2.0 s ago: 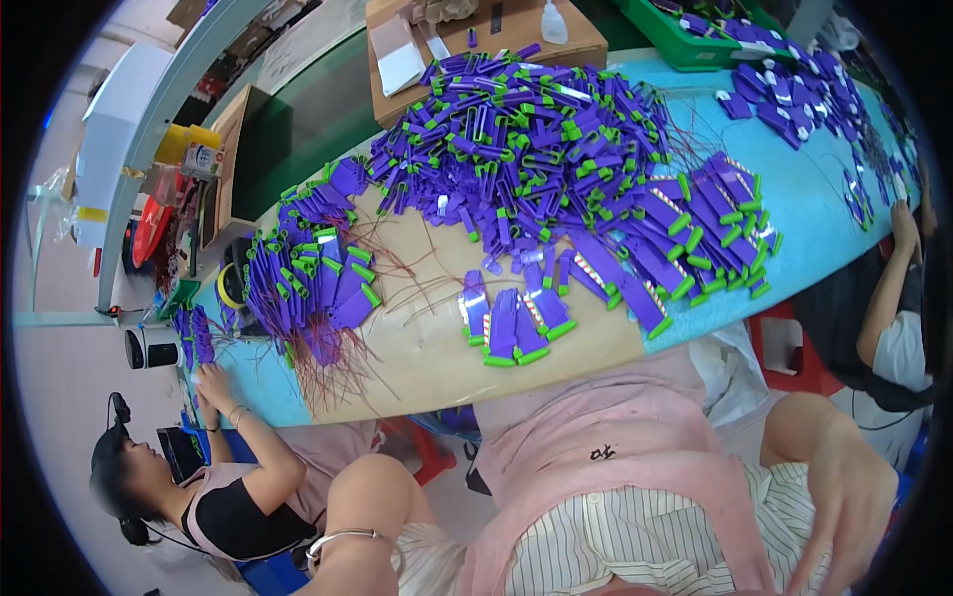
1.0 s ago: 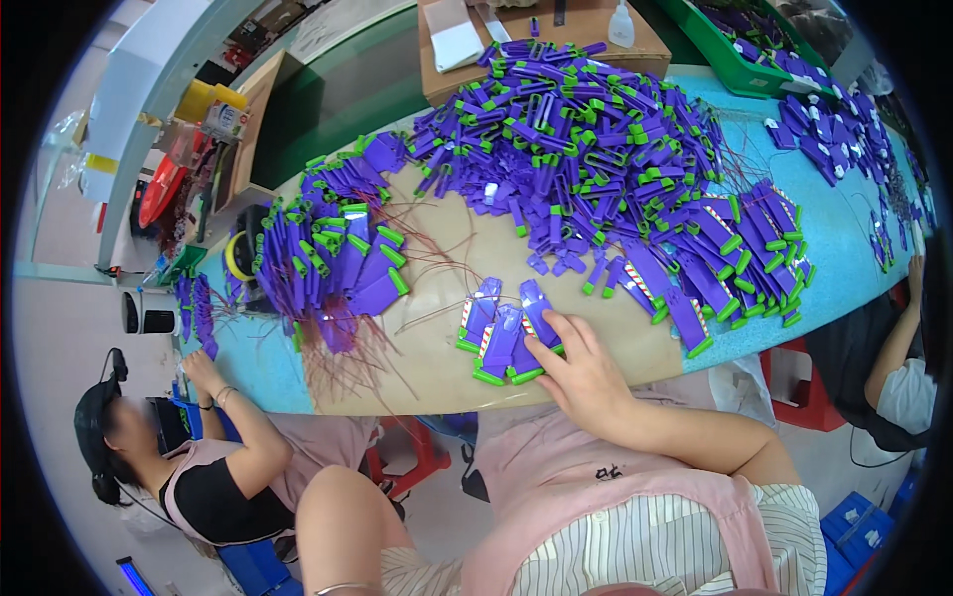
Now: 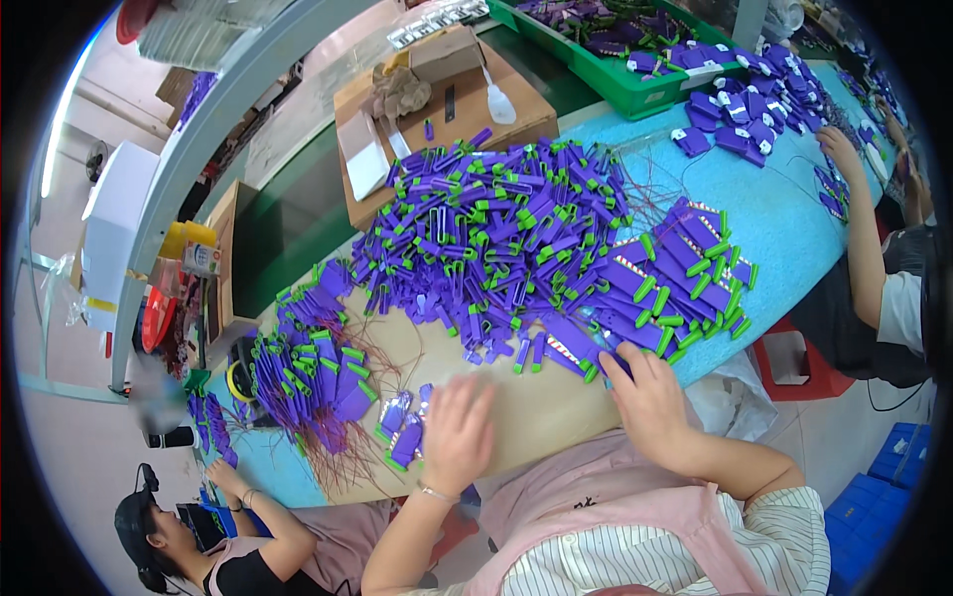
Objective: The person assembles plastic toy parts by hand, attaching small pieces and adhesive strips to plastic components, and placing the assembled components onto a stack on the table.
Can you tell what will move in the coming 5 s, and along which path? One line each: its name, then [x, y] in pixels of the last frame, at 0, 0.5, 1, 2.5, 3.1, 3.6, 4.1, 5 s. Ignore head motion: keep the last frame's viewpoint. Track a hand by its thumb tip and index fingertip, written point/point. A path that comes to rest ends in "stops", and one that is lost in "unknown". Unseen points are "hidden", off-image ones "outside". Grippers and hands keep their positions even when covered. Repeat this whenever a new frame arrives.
purple toy wing with green tip: [625, 331] [608, 364] [563, 364] [589, 353] [574, 396] [555, 410] [562, 429] [569, 448]
purple clip with green end: hidden hidden hidden hidden hidden [522, 394] [535, 431] hidden
left hand: [490, 422]/[491, 387] [505, 340]/[534, 309] [354, 250]/[340, 242] [426, 313]/[416, 304] [456, 365]/[446, 362] [522, 415]/[509, 376] [537, 439]/[534, 420] [481, 345]/[474, 340]
right hand: [620, 391]/[608, 358] [626, 390]/[614, 350] [567, 381]/[560, 362] [590, 362]/[582, 352] [575, 399]/[566, 396] [557, 406]/[547, 416] [552, 443]/[543, 427] [569, 457]/[567, 444]

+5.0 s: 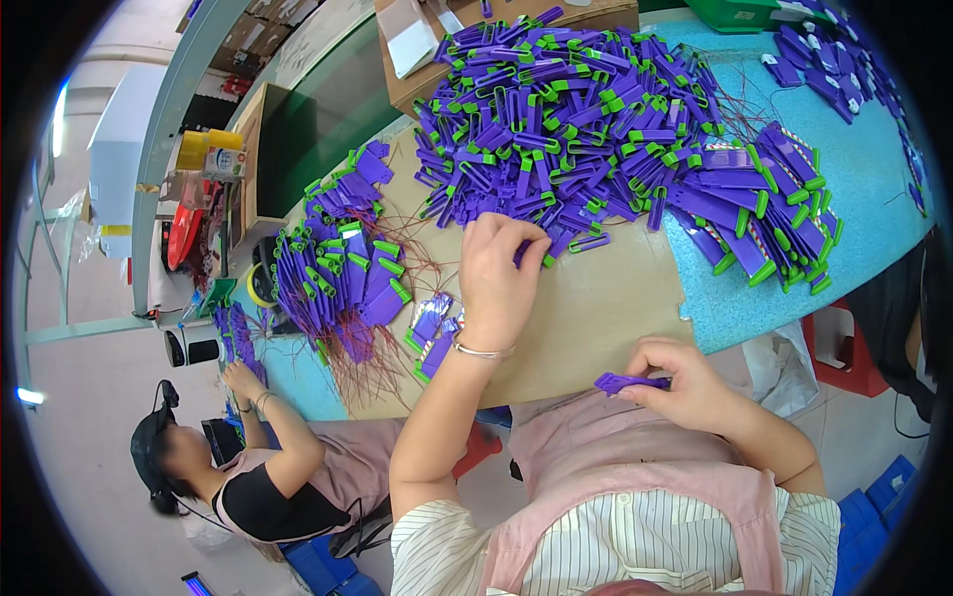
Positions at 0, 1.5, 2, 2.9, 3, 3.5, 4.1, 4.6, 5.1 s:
purple toy wing with green tip: [436, 352] [436, 352] [436, 352] [438, 354] [437, 356] [473, 360] [479, 376] [469, 350] [443, 329]
purple toy wing with green tip: [466, 360] [466, 360] [466, 360] [466, 360] [466, 360] [460, 336] [463, 340] hidden hidden
purple toy wing with green tip: [481, 323] [481, 323] [481, 323] [481, 323] [481, 323] [481, 323] [485, 318] [506, 333] [494, 328]
purple toy wing with green tip: [631, 383] [626, 356] [607, 375] [553, 334] [521, 339] [450, 329] [469, 320] [495, 330] [501, 324]
left hand: [540, 245]/[533, 238] [594, 361]/[600, 347] [607, 361]/[604, 352] [447, 378]/[435, 346] [448, 379]/[436, 346] [499, 371]/[457, 339] [500, 375]/[475, 368] [487, 342]/[463, 331] [433, 320]/[416, 296]
right hand: [626, 393]/[626, 377] [618, 364]/[609, 362] [619, 373]/[631, 374] [589, 295]/[582, 294] [563, 304]/[557, 292] [510, 336]/[487, 299] [520, 356]/[505, 335] [542, 370]/[530, 350] [531, 387]/[512, 348]

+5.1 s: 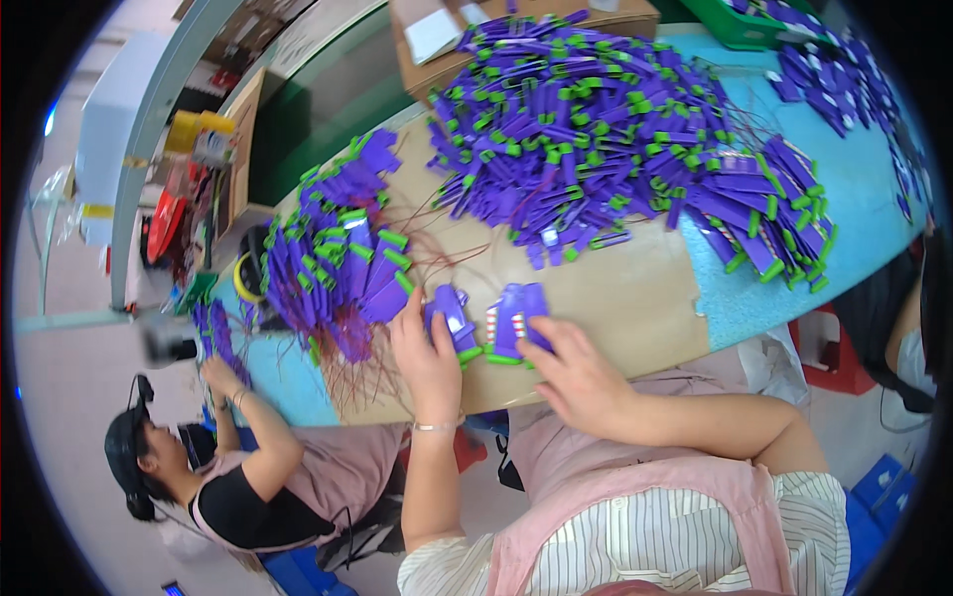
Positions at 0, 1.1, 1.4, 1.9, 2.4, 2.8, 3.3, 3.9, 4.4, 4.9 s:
purple toy wing with green tip: [432, 316] [454, 350] stops
purple toy wing with green tip: [456, 325] [496, 314] stops
purple toy wing with green tip: hidden [730, 175] [741, 189] [645, 316] [641, 321] [641, 348] [617, 345] [624, 339] [630, 338] [553, 335]
purple clip with green end: hidden hidden hidden [612, 332] [605, 310] [610, 349] hidden hidden hidden hidden
purple clip with green end: hidden [576, 303] [626, 328] [582, 309] stops
left hand: [437, 318]/[420, 291] [565, 319]/[567, 303] [603, 342]/[609, 326] [617, 342]/[612, 322] [604, 332]/[590, 284] [615, 362]/[617, 337] [514, 273]/[518, 304] [556, 297]/[552, 283] [610, 327]/[602, 320] [537, 302]/[540, 295]
right hand: [542, 387]/[525, 346] [742, 222]/[748, 209] [750, 208]/[747, 167] [648, 332]/[641, 318] [650, 316]/[631, 338] [627, 366]/[621, 338] [620, 366]/[602, 326] [612, 352]/[610, 358] [615, 346]/[619, 341] [685, 273]/[690, 252]

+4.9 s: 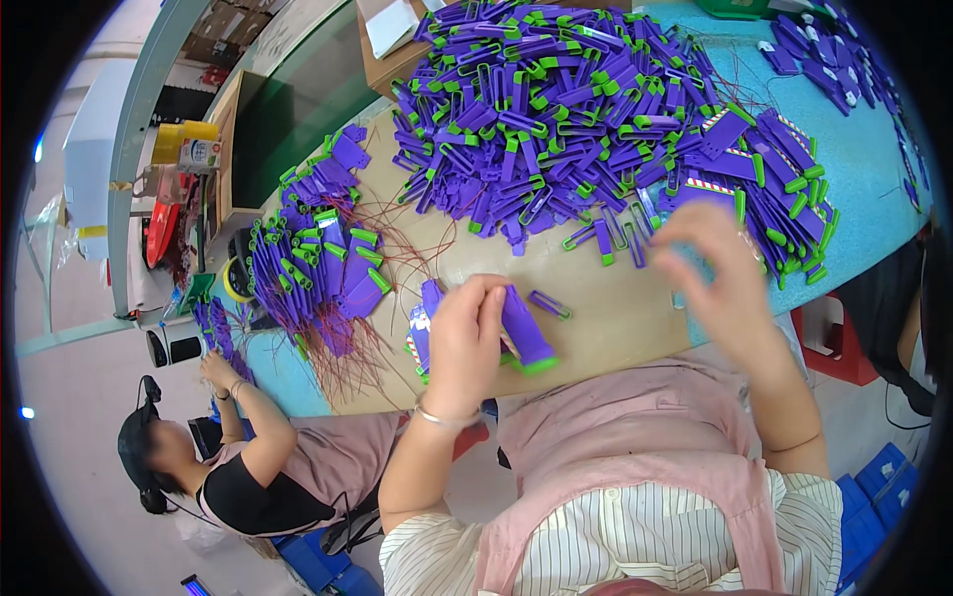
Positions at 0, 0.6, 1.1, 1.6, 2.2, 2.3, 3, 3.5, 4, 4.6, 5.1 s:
purple toy wing with green tip: [523, 331] [518, 320] [512, 306] stops
purple toy wing with green tip: [707, 195] [673, 225] [604, 291] [606, 327] [597, 335] [612, 317] [624, 310] [636, 331] [576, 325] stops
purple toy wing with green tip: hidden hidden [706, 282] [706, 282] [706, 282] [706, 282] [706, 282] [706, 282] [695, 273] [622, 315] [613, 332]
purple clip with green end: [549, 304] [554, 293] [536, 269] [565, 327] hidden hidden hidden hidden hidden hidden hidden
purple clip with green end: hidden hidden hidden hidden hidden hidden hidden hidden hidden [567, 284] [582, 319]
left hand: [505, 297]/[509, 289] [555, 294]/[545, 265] [544, 282]/[529, 238] [576, 337]/[575, 299] [554, 298]/[556, 322] [514, 268]/[526, 298] [584, 298]/[570, 290] [605, 324]/[602, 315] [563, 262]/[560, 242] [576, 296]/[566, 263] [583, 339]/[592, 293]
right hand: [660, 267]/[665, 245] [693, 241]/[689, 221] [618, 282]/[595, 301] [595, 351]/[589, 326] [592, 356]/[580, 274] [606, 345]/[591, 284] [609, 327]/[604, 331] [615, 337]/[622, 339] [705, 307]/[709, 263] [630, 318]/[612, 320] [613, 342]/[612, 350]

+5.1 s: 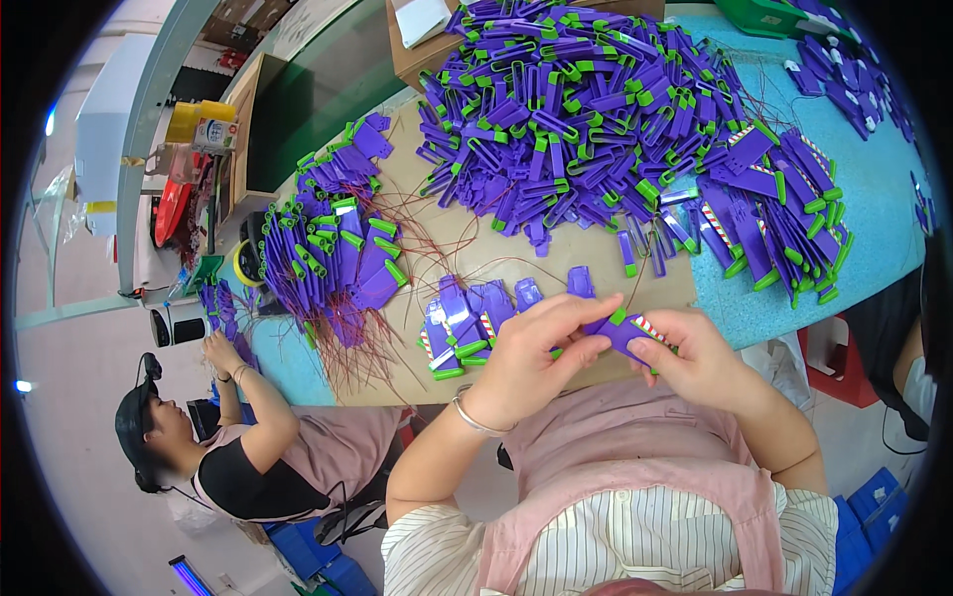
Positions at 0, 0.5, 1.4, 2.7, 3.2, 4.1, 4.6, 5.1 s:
purple toy wing with green tip: [633, 338] [609, 349] [628, 322] [603, 305] stops
purple toy wing with green tip: hidden hidden hidden [826, 255] [819, 270] [656, 312] [652, 324] [617, 325]
purple clip with green end: [627, 253] [627, 253] [627, 253] [627, 253] [622, 253] [596, 294] [601, 328] hidden
left hand: [600, 343]/[613, 298] [619, 340]/[599, 341] [559, 269]/[547, 260] [553, 270]/[552, 262] [608, 269]/[623, 256] [582, 293]/[582, 253] [608, 341]/[605, 316] [525, 256]/[530, 259]
right hand: [630, 348]/[627, 356] [601, 359]/[589, 273] [612, 337]/[611, 325] [819, 262]/[824, 248] [820, 264]/[809, 267] [632, 310]/[612, 325] [619, 345]/[612, 304] [622, 342]/[604, 307]

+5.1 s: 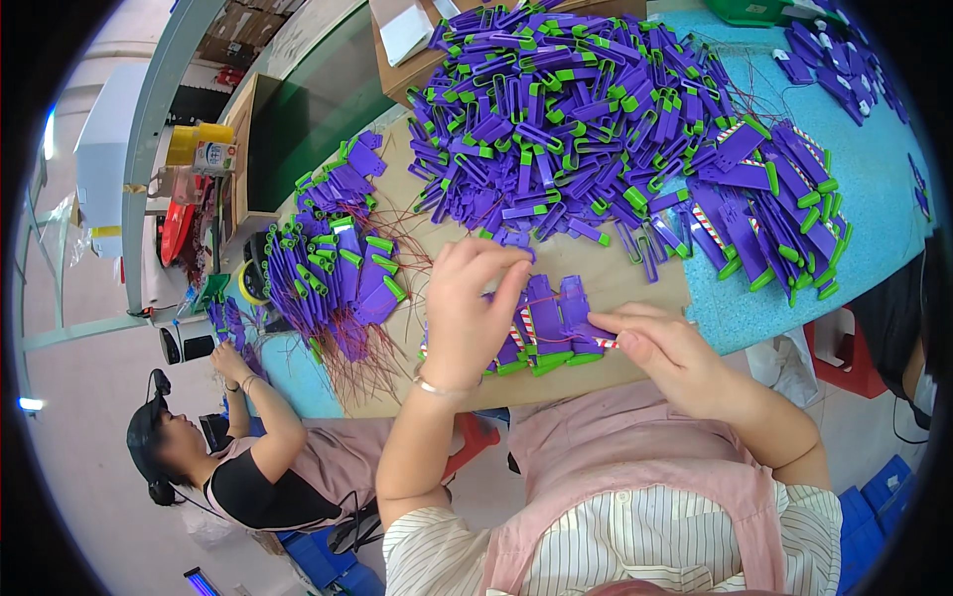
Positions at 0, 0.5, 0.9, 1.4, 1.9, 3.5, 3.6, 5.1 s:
purple toy wing with green tip: [600, 337] [618, 330] [628, 330] [613, 342] [577, 299] stops
purple toy wing with green tip: [740, 145] [740, 145] [740, 145] [740, 145] [738, 149] [611, 344] [602, 346] [626, 343]
left hand: [516, 268]/[521, 271] [565, 299]/[558, 293] [601, 329]/[587, 321] [573, 310]/[578, 305] [498, 269]/[497, 260] [603, 334]/[593, 339] [577, 325]/[574, 341] [602, 330]/[601, 323]
right hand: [615, 349]/[597, 315] [600, 345]/[598, 341] [607, 341]/[612, 333] [629, 335]/[637, 335] [753, 147]/[739, 125] [593, 361]/[575, 276] [597, 358]/[577, 284] [610, 349]/[621, 347]

